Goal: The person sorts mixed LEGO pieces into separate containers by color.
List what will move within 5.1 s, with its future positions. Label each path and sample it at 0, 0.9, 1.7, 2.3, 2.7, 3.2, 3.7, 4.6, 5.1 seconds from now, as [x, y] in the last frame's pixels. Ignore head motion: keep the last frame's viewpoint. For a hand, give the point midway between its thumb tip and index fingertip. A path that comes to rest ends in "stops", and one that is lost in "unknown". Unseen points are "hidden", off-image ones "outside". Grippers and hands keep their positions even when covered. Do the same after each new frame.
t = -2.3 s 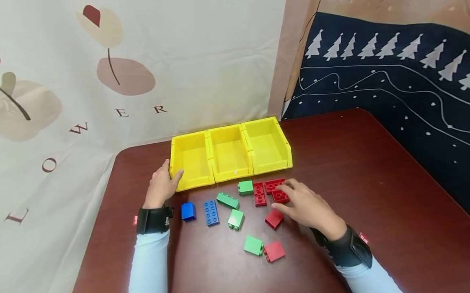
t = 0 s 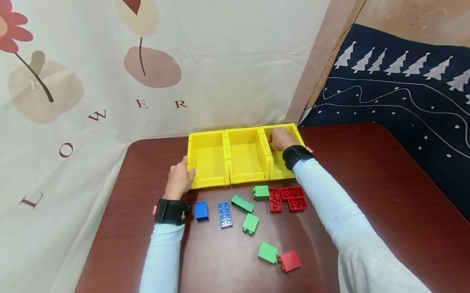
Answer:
small red brick: [297, 204] [297, 204] [296, 203] [300, 205] [293, 168] [280, 145] [280, 148] [281, 154] [281, 154]
right hand: [273, 143] [283, 155] [296, 209] [297, 208] [290, 171] [279, 148] [277, 153] [279, 154] [291, 175]

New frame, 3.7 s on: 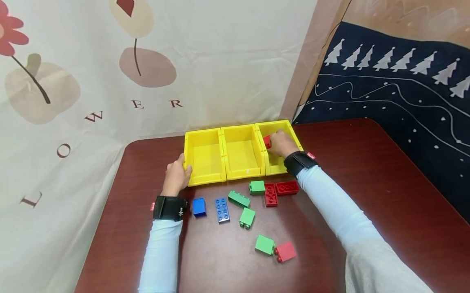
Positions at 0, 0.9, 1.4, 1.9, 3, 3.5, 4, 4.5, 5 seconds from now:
long red brick: [286, 188] [286, 188] [286, 188] [287, 189] [288, 164] [275, 135] stops
right hand: [272, 149] [274, 150] [285, 170] [292, 192] [293, 168] [278, 138] [273, 136] [274, 134] [276, 162]

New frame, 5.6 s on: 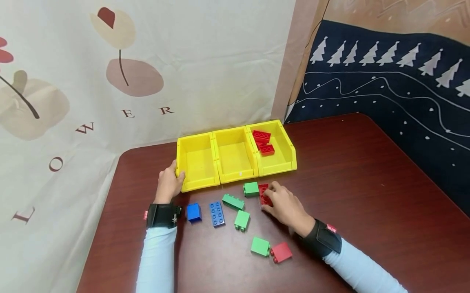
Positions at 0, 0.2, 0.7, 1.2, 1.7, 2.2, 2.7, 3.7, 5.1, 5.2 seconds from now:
long red brick: [265, 195] [265, 195] [265, 195] [265, 196] [275, 168] hidden hidden hidden [272, 160] [272, 160]
right hand: [264, 205] [265, 205] [265, 203] [265, 202] [271, 171] [267, 152] [269, 156] [269, 159] [280, 256] [279, 256]

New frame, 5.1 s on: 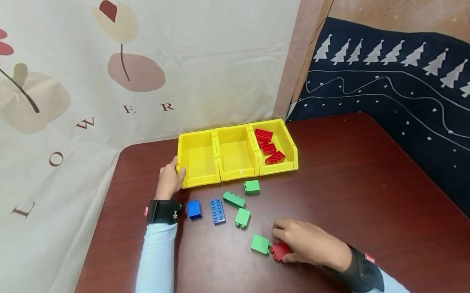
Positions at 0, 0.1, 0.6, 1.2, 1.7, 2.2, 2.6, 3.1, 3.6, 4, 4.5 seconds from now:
light red square brick: [281, 251] [280, 250] [279, 248] [276, 247] [281, 205] [275, 143] [273, 144] [274, 144] stops
right hand: [282, 255] [281, 255] [281, 253] [280, 248] [280, 207] [274, 149] [274, 147] [274, 147] [266, 150] [249, 189] [251, 192]

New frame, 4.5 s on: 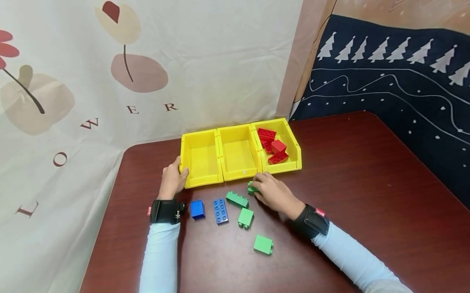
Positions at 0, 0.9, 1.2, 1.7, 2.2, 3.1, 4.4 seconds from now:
green square brick: [253, 187] [253, 187] [253, 187] [251, 185] [243, 148] [229, 141] [227, 148]
right hand: [254, 193] [254, 192] [254, 192] [252, 190] [242, 152] [230, 140] [228, 146]

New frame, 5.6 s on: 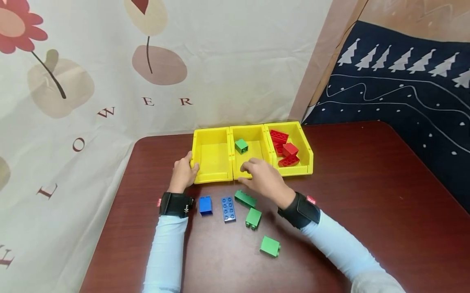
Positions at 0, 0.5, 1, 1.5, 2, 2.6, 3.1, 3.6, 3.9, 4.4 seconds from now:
long green brick: [245, 199] [244, 198] [244, 198] [243, 187] [247, 152] [244, 155] stops
right hand: [241, 177] [244, 202] [244, 202] [244, 192] [246, 154] [243, 154] [246, 157] [246, 157] [245, 156] [246, 172]

